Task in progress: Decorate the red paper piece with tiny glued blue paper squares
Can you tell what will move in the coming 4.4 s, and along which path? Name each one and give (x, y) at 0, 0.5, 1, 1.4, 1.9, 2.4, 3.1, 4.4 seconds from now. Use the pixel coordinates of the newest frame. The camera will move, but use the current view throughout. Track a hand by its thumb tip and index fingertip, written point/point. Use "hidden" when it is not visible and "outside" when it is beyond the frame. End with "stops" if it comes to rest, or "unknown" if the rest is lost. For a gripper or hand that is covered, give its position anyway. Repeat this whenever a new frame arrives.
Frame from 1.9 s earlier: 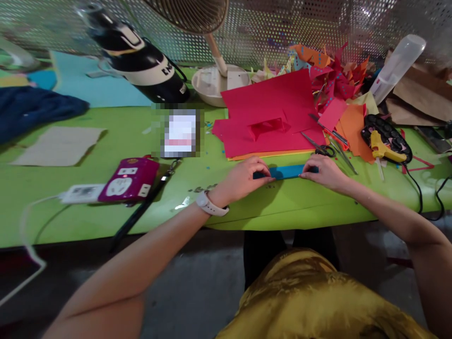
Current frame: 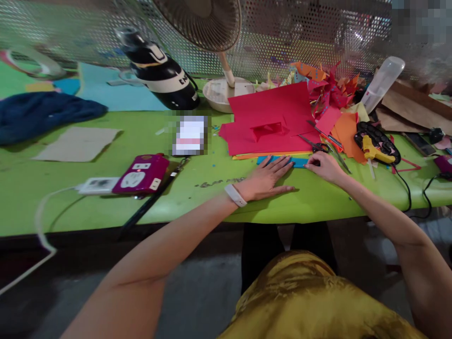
left hand: (294, 190)/(294, 163) (294, 189)/(295, 163) (293, 190)/(295, 165) (294, 189)/(293, 163) (294, 190)/(293, 164) (278, 190)/(277, 163) (294, 188)/(286, 150) (298, 196)/(295, 169)
right hand: (306, 166)/(308, 167) (316, 168)/(319, 170) (315, 168)/(312, 159) (292, 185)/(293, 167) (293, 186)/(294, 167) (296, 187)/(295, 167) (298, 187)/(296, 167) (296, 190)/(296, 169)

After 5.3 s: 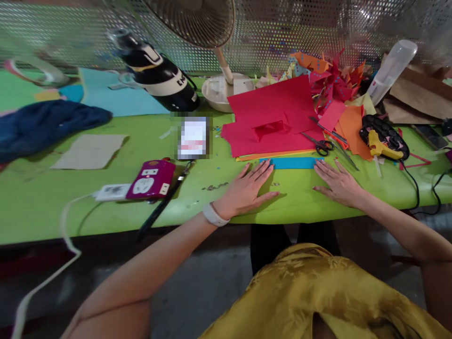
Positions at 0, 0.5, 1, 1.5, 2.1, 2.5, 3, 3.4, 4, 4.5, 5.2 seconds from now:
left hand: (277, 195)/(276, 166) (278, 195)/(277, 166) (278, 196)/(276, 166) (276, 196)/(274, 167) (278, 189)/(274, 168) (290, 168)/(276, 171) (293, 171)/(276, 175) (277, 173)/(259, 176) (265, 174)/(246, 178) (259, 175)/(239, 179) (299, 187)/(300, 159)
right hand: (315, 188)/(312, 167) (291, 163)/(298, 167) (284, 170)/(296, 174) (325, 168)/(337, 172) (299, 164)/(311, 167) (295, 166)/(308, 171) (294, 167)/(308, 171) (295, 168)/(308, 171) (307, 168)/(321, 170) (321, 166)/(333, 171) (348, 138)/(347, 136)

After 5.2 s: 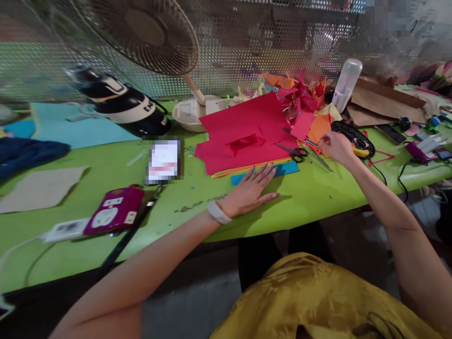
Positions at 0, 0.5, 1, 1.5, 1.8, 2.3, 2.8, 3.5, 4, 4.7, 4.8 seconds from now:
folded blue paper sheet: (266, 172) (249, 174) stops
red-handled cutting tool: (313, 145) (305, 141) (316, 144) (303, 164) (299, 168) (301, 167) (299, 169) (300, 170) (296, 171) stops
left hand: (277, 195)/(277, 168) (260, 196)/(262, 171) (275, 196)/(273, 169) (273, 199)/(274, 171) unknown
right hand: (320, 142)/(320, 140) (312, 147)/(311, 141) (324, 149)/(321, 143) (310, 169)/(306, 158) (308, 170)/(306, 163) (310, 169)/(306, 161) (307, 171)/(303, 163) (308, 172)/(304, 165) (305, 175)/(302, 167) (300, 176)/(298, 169) (301, 177)/(299, 170)

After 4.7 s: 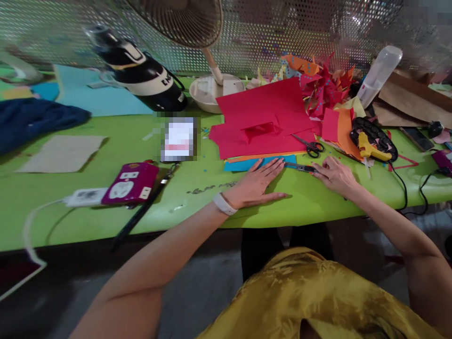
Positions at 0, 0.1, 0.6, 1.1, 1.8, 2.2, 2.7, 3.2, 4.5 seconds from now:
folded blue paper sheet: (261, 164) (261, 164) (261, 164) (261, 164) (261, 164) (266, 163) (272, 163) stops
red-handled cutting tool: (307, 169) (309, 169) (307, 170) (305, 171) (299, 169) (296, 169) (305, 169) (304, 168) (300, 169)
right hand: (314, 173)/(312, 165) (314, 174)/(312, 166) (312, 175)/(310, 166) (310, 176)/(308, 167) (306, 174)/(304, 166) (303, 174)/(302, 166) (311, 173)/(309, 165) (310, 173)/(309, 165) (304, 174)/(304, 165)

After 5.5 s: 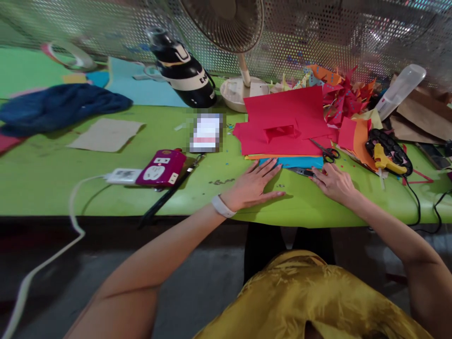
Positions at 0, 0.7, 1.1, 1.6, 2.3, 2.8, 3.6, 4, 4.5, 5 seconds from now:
red-handled cutting tool: (307, 172) (302, 172) (303, 173) (299, 173) (296, 172) (294, 172) (289, 172) stops
left hand: (284, 194)/(282, 165) (284, 195)/(283, 165) (275, 190)/(276, 160) (274, 193)/(274, 163) (267, 190)/(270, 160) (266, 195)/(269, 162) (265, 194)/(268, 162) (259, 189)/(263, 162) stops
right hand: (313, 179)/(312, 169) (307, 178)/(307, 169) (308, 179)/(309, 173) (305, 178)/(305, 168) (302, 178)/(302, 168) (299, 177)/(299, 167) (293, 178)/(294, 168) stops

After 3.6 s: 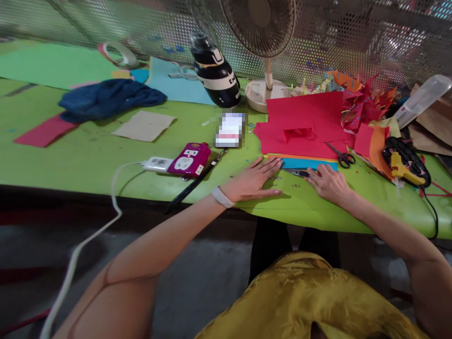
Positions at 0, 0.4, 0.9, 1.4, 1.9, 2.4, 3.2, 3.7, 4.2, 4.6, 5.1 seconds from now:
folded blue paper sheet: (309, 165) (308, 164) (308, 164) (307, 165) (307, 166) (310, 168) (321, 169) (315, 169) (317, 166) (306, 170) (316, 168)
red-handled cutting tool: (303, 173) (303, 173) (303, 172) (301, 173) (299, 174) (308, 181) (358, 158) hidden hidden hidden hidden
left hand: (280, 193)/(284, 162) (275, 187)/(280, 162) (276, 188)/(280, 164) (276, 189)/(280, 164) (276, 185)/(279, 162) (298, 174)/(300, 162) (316, 171)/(315, 171) (312, 168)/(311, 167) (310, 174)/(309, 172) (308, 171)/(308, 169) (316, 172)/(313, 165)
right hand: (308, 180)/(308, 169) (308, 179)/(308, 169) (308, 178)/(309, 169) (305, 179)/(306, 170) (305, 180)/(305, 171) (315, 188)/(312, 175) (363, 163)/(365, 160) (340, 164)/(341, 157) (342, 165)/(345, 157) stops

